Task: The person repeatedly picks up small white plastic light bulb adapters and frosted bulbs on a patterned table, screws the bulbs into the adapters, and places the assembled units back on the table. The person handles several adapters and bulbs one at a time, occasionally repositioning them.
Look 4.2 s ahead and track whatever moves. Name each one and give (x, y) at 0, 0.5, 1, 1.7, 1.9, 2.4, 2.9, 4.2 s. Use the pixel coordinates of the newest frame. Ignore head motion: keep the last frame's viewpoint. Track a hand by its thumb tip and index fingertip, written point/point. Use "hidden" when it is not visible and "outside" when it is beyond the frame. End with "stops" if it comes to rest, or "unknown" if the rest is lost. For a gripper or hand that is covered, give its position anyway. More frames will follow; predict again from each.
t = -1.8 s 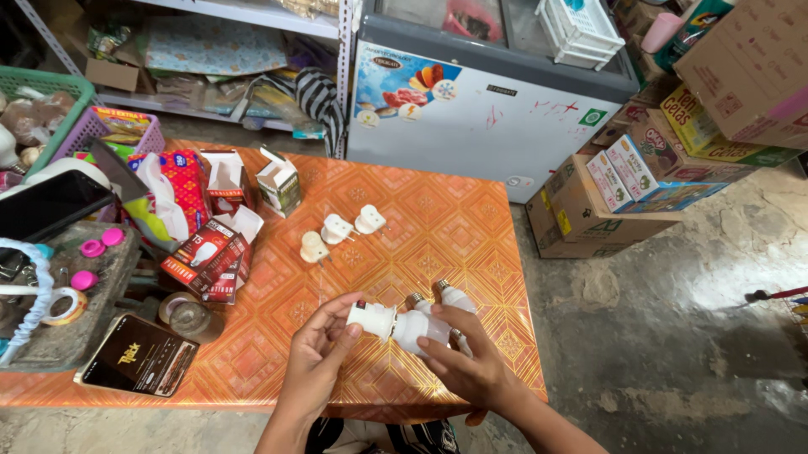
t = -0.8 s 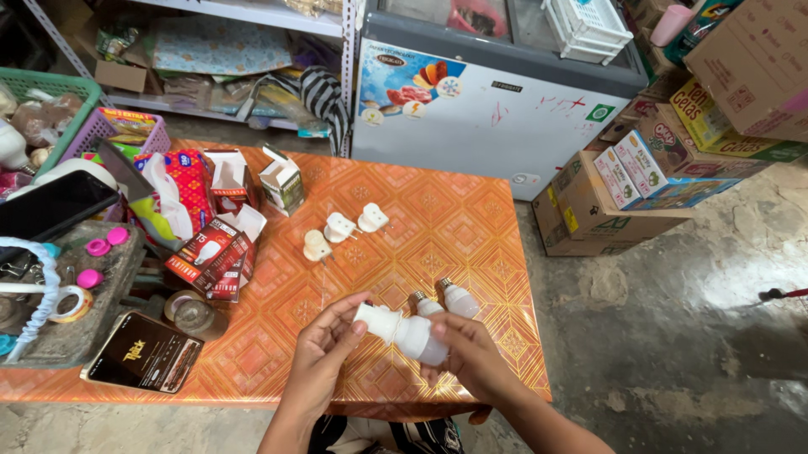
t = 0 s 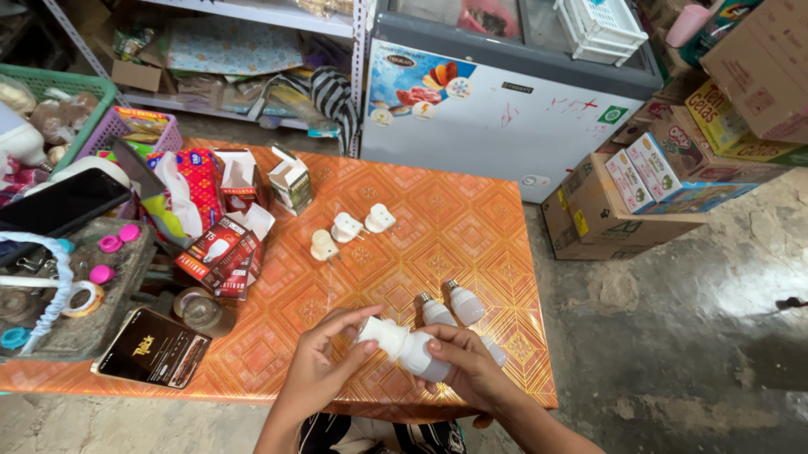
white plug-in bulb adapter: (383, 337) (346, 358) (343, 342) (469, 209) stops
small frosted bulb: (425, 357) (399, 373) (389, 364) (474, 232) stops
cream plug-in bulb adapter: (323, 246) (323, 246) (323, 246) (323, 246) (323, 246) (323, 246) (323, 246) (360, 301)
small frosted bulb: (466, 304) (466, 304) (466, 304) (466, 304) (466, 304) (466, 304) (466, 304) (419, 316)
left hand: (378, 348)/(380, 311) (362, 369)/(369, 329) (356, 347)/(360, 310) (335, 335)/(327, 297) (336, 337)/(327, 298) (349, 342)/(347, 315) (344, 325)/(345, 300) (356, 311)/(352, 290)
right hand: (433, 341)/(410, 339) (421, 354)/(398, 353) (397, 372)/(386, 345) (475, 217)/(467, 230) (476, 216)/(466, 233) (475, 220)/(467, 233) (472, 244)/(477, 229) (423, 338)/(420, 298)

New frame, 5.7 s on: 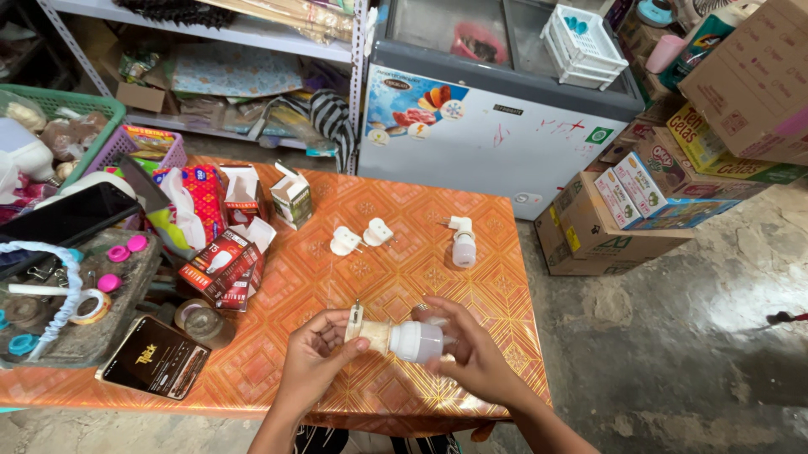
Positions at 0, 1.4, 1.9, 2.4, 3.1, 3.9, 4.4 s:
cream plug-in bulb adapter: (367, 332) (362, 332) (367, 336) (373, 338) (411, 311) (497, 235) (491, 234)
small frosted bulb: (417, 342) (411, 341) (412, 349) (411, 356) (436, 341) (501, 255) (496, 258)
left hand: (366, 341)/(361, 318) (360, 338)/(356, 320) (362, 341)/(360, 322) (366, 344)/(363, 324) (378, 347)/(375, 303) (354, 350)/(356, 328) (344, 252)/(333, 226)
right hand: (432, 363)/(425, 317) (417, 377)/(418, 335) (417, 348)/(406, 327) (402, 371)/(400, 335) (434, 338)/(420, 323) (488, 252)/(515, 236) (467, 287)/(479, 267)

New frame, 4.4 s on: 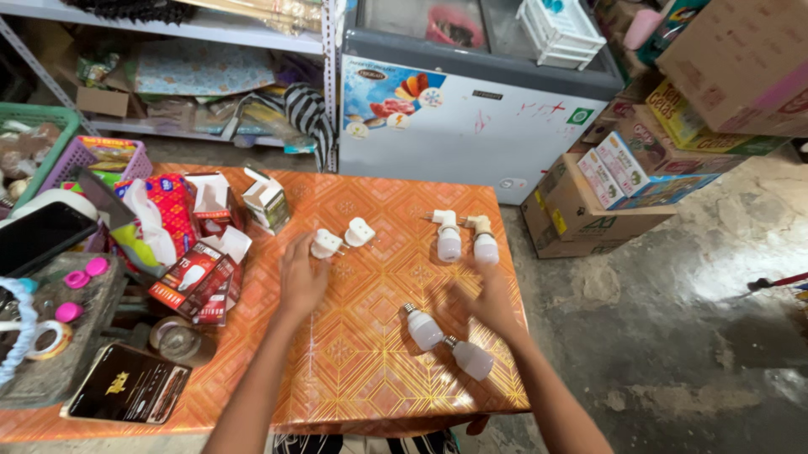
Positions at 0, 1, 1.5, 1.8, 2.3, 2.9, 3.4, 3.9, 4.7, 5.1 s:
white plug-in bulb adapter: (324, 243) (329, 326) (320, 345) (325, 346) stops
small frosted bulb: (423, 329) (379, 348) (364, 367) (366, 375) (377, 368) (371, 364) stops
left hand: (325, 259)/(312, 232) (329, 332)/(323, 306) (323, 352)/(320, 319) (326, 349)/(322, 320) (333, 349)/(327, 319) (319, 346)/(317, 320) (320, 346)/(318, 319) (327, 348)/(321, 320) stops
right hand: (452, 287)/(464, 265) (377, 371)/(382, 328) (377, 366)/(368, 344) (390, 357)/(368, 354) (381, 379)/(378, 347) (378, 407)/(393, 329) (381, 388)/(390, 353) (372, 400)/(374, 360) (376, 400)/(385, 366) (377, 388)/(377, 371)

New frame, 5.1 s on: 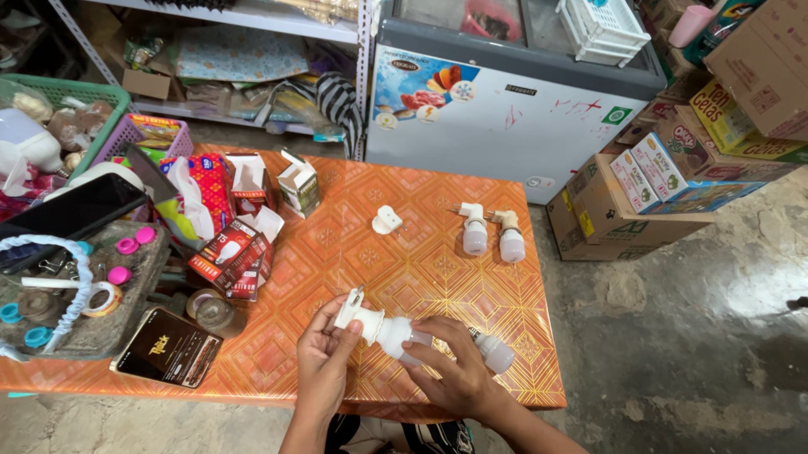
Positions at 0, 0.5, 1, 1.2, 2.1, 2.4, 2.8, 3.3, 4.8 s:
white plug-in bulb adapter: (360, 318) (364, 325) (358, 372) (399, 254) (439, 205) stops
small frosted bulb: (404, 340) (408, 344) (403, 396) (427, 295) (437, 227) stops
white plug-in bulb adapter: (386, 221) (386, 221) (386, 221) (386, 221) (386, 221) (392, 218) (379, 232) (374, 314) (377, 336)
small frosted bulb: (495, 352) (495, 352) (495, 352) (495, 352) (495, 352) (495, 352) (496, 345) (441, 346) (418, 360)
left hand: (359, 322)/(354, 296) (363, 329)/(357, 301) (363, 374)/(367, 349) (356, 335)/(349, 287) (381, 269)/(381, 242) (381, 235)/(396, 211) (375, 239)/(380, 222) (365, 315)/(365, 296) (375, 343)/(365, 308)
right hand: (406, 363)/(408, 345) (421, 352)/(410, 323) (422, 377)/(382, 388) (440, 294)/(419, 281) (430, 223)/(446, 226) (451, 263)/(460, 247) (486, 365)/(494, 326) (434, 374)/(447, 332) (428, 377)/(437, 337)

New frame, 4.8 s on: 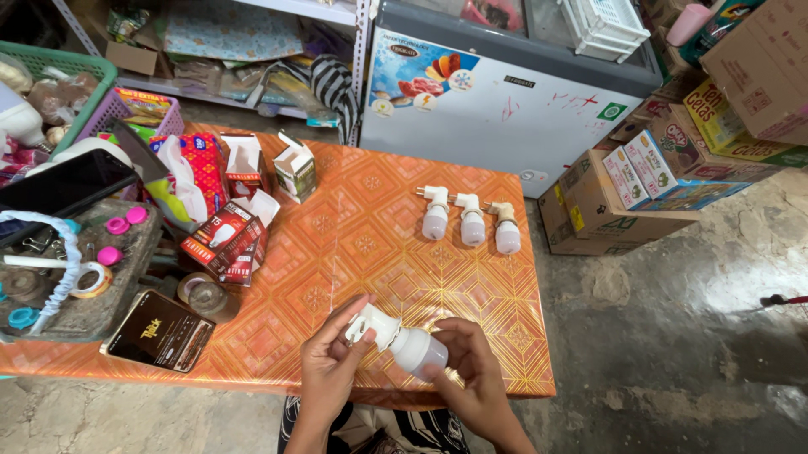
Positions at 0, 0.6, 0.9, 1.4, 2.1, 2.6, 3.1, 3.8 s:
white plug-in bulb adapter: (375, 327) (366, 325) (372, 328) (370, 323) (364, 358) (357, 352) (388, 206) (389, 195)
small frosted bulb: (419, 353) (409, 351) (413, 357) (410, 349) (396, 386) (381, 396) (387, 241) (383, 221)
left hand: (373, 334)/(363, 298) (364, 330)/(355, 297) (369, 332)/(361, 299) (367, 326)/(356, 296) (363, 372)/(368, 341) (365, 361)/(368, 337) (317, 324)/(316, 296) (299, 327)/(298, 303)
right hand: (427, 369)/(436, 329) (409, 376)/(427, 340) (440, 339)/(405, 339) (405, 374)/(419, 332) (415, 368)/(379, 384) (408, 374)/(371, 378) (395, 229)/(384, 241) (387, 204)/(384, 217)

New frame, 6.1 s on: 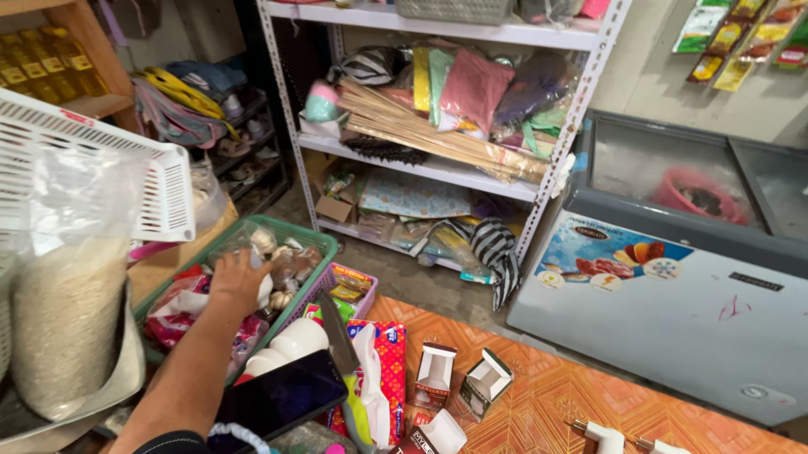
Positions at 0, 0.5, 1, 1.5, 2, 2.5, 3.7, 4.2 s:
cream plug-in bulb adapter: (577, 322) (577, 322) (577, 322) (577, 322) (577, 322) (577, 322) (461, 421) (434, 427)
small frosted bulb: (581, 350) (581, 350) (581, 350) (581, 350) (581, 350) (581, 350) outside outside
large white LED bulb: (252, 276) (247, 226) (378, 266) (376, 323) (373, 327) (386, 325) stops
left hand: (251, 299)/(268, 265) (254, 254)/(264, 207) (381, 306)/(386, 250) (372, 348)/(386, 304) (370, 350)/(379, 308) (403, 377)/(403, 328) (443, 422)/(460, 408) (430, 432)/(449, 421)

